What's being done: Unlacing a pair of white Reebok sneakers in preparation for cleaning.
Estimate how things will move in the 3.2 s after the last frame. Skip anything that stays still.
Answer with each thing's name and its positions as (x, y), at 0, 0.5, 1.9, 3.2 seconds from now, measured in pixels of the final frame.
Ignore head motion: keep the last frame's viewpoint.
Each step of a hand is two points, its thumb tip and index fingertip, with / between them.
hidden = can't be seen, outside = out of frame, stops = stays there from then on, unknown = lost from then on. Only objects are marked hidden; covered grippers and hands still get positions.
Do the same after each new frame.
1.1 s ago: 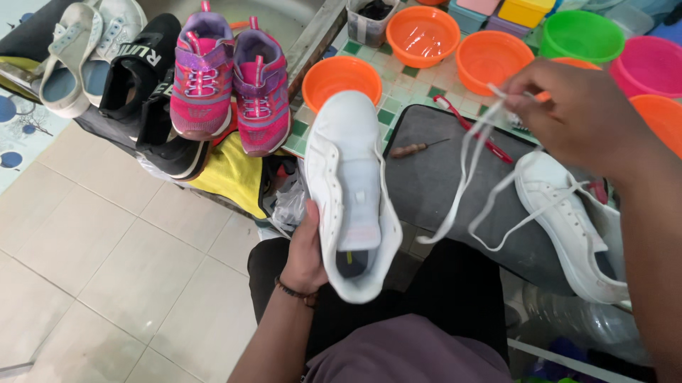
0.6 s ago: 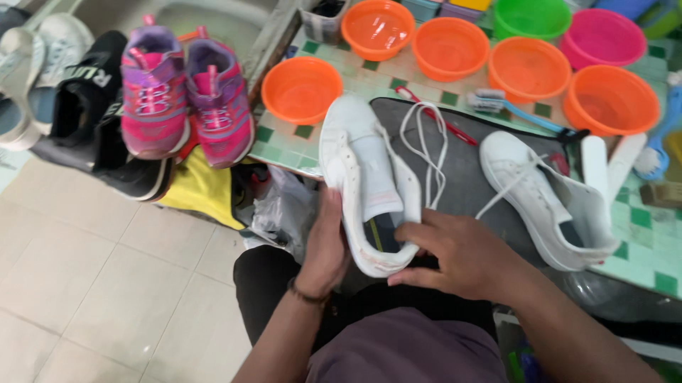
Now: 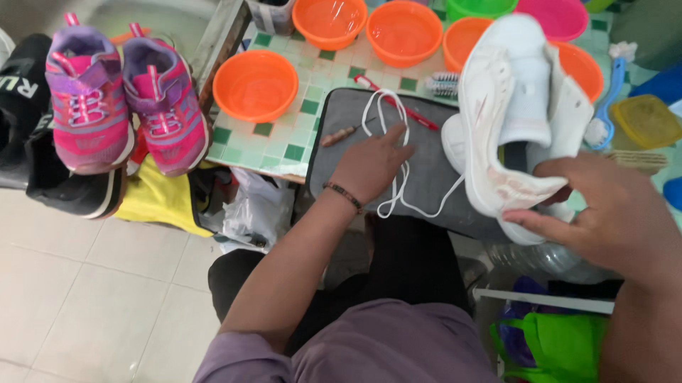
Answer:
white sneaker: (517, 117) (410, 141) (411, 127) (411, 127)
white shoelace: (394, 154) (277, 228) (321, 135) (302, 112)
left hand: (386, 170)/(414, 155) (274, 199)/(280, 182) (290, 160)/(319, 177) (262, 68)/(306, 84)
right hand: (512, 227)/(536, 186) (422, 218)/(434, 191) (347, 163)/(342, 161) (322, 122)/(301, 119)

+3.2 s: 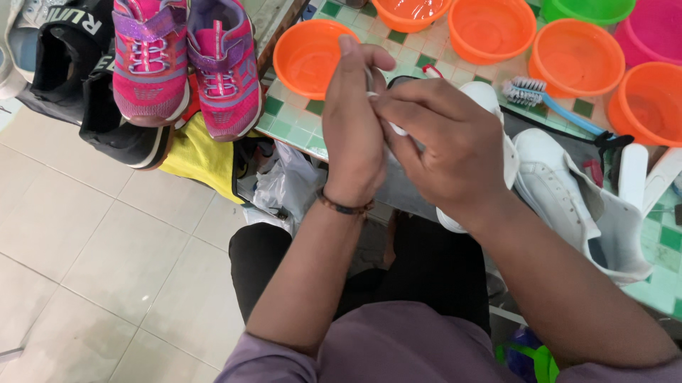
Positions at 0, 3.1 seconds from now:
left hand: (349, 49)/(391, 74) (349, 121)/(357, 122)

